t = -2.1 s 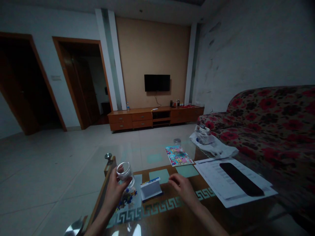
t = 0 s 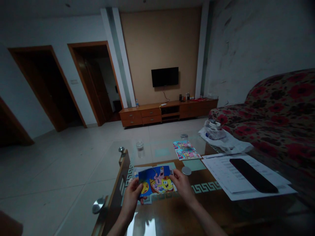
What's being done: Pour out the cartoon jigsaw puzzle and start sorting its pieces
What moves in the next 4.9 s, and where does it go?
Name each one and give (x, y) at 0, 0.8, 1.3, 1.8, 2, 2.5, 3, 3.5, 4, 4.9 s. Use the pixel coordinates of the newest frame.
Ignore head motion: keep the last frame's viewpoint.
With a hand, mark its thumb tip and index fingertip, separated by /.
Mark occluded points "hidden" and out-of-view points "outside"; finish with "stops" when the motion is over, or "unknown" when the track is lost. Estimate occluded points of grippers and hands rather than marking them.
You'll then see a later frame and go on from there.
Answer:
clear plastic jar: (140, 149) (140, 149) (140, 149) (140, 149) (140, 149) (140, 149) (140, 149) (140, 149) (140, 148) (147, 149)
blue cartoon picture sheet: (156, 182) (154, 179) (150, 165) (147, 162) (147, 161) (147, 161) (147, 161) (148, 161) (144, 162) (145, 162)
pile of jigsaw pieces: (136, 183) (136, 183) (136, 183) (136, 183) (136, 183) (146, 189) (147, 189) (145, 178) stops
left hand: (145, 183)/(143, 180) (139, 183)/(142, 179) (130, 183)/(131, 179) (127, 183)/(129, 178) (129, 180)/(129, 173) (142, 199)/(146, 187) (144, 185)/(142, 176) (149, 175)/(149, 167) stops
right hand: (169, 174)/(171, 179) (167, 168)/(166, 172) (161, 159)/(160, 161) (150, 168)/(147, 166) (145, 171)/(142, 168) (155, 189)/(149, 182) (160, 175)/(155, 169) (151, 168)/(147, 166) (139, 147)/(139, 140) (147, 150)/(145, 141)

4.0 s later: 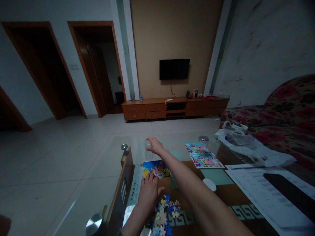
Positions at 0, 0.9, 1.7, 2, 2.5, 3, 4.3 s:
clear plastic jar: (149, 149) (157, 151) (158, 144) (153, 140) (161, 144) (165, 149) (165, 149)
blue cartoon picture sheet: (156, 169) (156, 169) (159, 171) (156, 170) (158, 169) (161, 170) (166, 172)
left hand: (161, 186)/(158, 176) (162, 184)/(160, 174) (161, 185)/(160, 176) (162, 188)/(160, 176) (162, 183)/(161, 177) (155, 176)/(156, 168) (157, 167)/(154, 165)
right hand: (148, 149)/(147, 139) (157, 153)/(155, 141) (160, 148)/(159, 137) (151, 141)/(155, 136) (164, 150)/(163, 141) (166, 172)/(161, 163) (166, 167)/(165, 163)

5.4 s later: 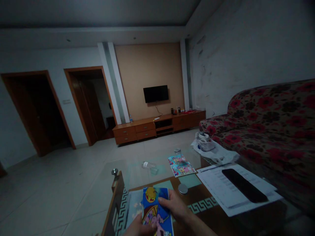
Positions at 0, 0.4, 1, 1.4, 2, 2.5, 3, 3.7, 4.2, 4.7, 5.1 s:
blue cartoon picture sheet: (157, 211) (170, 233) (175, 222) (174, 219) (174, 226) (168, 229) (171, 221) (170, 224) (164, 218) (162, 211) (157, 199)
left hand: (158, 224)/(161, 212) outside/(171, 215) (170, 230)/(173, 217) (169, 222)/(171, 223) (169, 233)/(169, 222) unknown
right hand: (158, 201)/(152, 196) outside/(170, 234) (175, 225)/(175, 226) (179, 225)/(175, 221) outside/(171, 233) (173, 231)/(170, 229) unknown

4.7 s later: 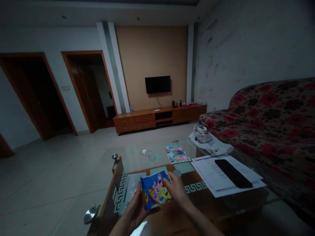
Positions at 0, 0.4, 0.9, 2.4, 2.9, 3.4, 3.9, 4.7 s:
blue cartoon picture sheet: (157, 189) (153, 180) (142, 168) (138, 171) stops
round silver jar lid: (178, 173) (178, 173) (178, 173) hidden (156, 159) (151, 158) (147, 158) (147, 158)
left hand: (139, 181)/(152, 184) (143, 181)/(146, 181) (133, 166)/(131, 169) (131, 192)/(132, 185) (134, 206)/(136, 198) (127, 204)/(130, 198) (124, 221)/(131, 204) (144, 196)/(141, 185)
right hand: (162, 179)/(162, 181) (161, 171)/(161, 174) (150, 162)/(151, 161) (169, 170)/(167, 167) (155, 162)/(154, 158) unknown

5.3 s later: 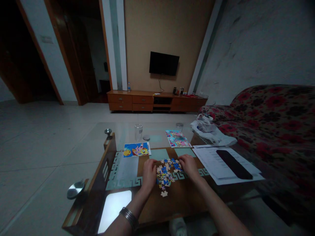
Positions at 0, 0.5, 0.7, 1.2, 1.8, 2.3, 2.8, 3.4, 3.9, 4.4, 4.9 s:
left hand: (154, 166)/(159, 163) (155, 184)/(157, 185) (153, 188)/(155, 187) (155, 177)/(157, 175) (157, 175)/(159, 173) (157, 170)/(158, 173) (160, 175)/(162, 176) (159, 178)/(161, 177) (154, 182)/(158, 185) (158, 175)/(161, 176) (160, 177)/(163, 177)
right hand: (179, 161)/(176, 160) (170, 182)/(169, 179) (173, 180)/(172, 180) (169, 170)/(165, 167) (168, 170)/(167, 170) (178, 171)/(177, 170) (172, 176)/(172, 174) (178, 175)/(177, 174) (181, 177)/(176, 178) (175, 178)/(174, 177) (176, 177)/(172, 178)

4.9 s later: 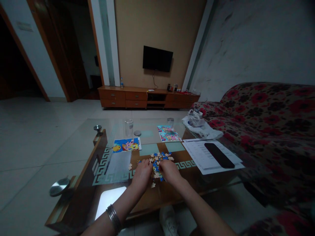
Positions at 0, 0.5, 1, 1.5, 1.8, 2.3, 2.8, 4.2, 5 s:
left hand: (149, 169)/(152, 169) (151, 170)/(154, 169) (145, 166)/(147, 167) (153, 170)/(155, 170) (152, 171)/(154, 171) (151, 170)/(153, 170) (149, 169)/(152, 168) (150, 175)/(151, 176) (148, 175)/(150, 176)
right hand: (164, 169)/(160, 170) (169, 169)/(167, 166) (170, 169)/(168, 167) (168, 171)/(165, 167) (168, 171)/(167, 167) (169, 167)/(166, 167) (162, 172)/(160, 171) (163, 176)/(161, 174) (163, 168)/(162, 171)

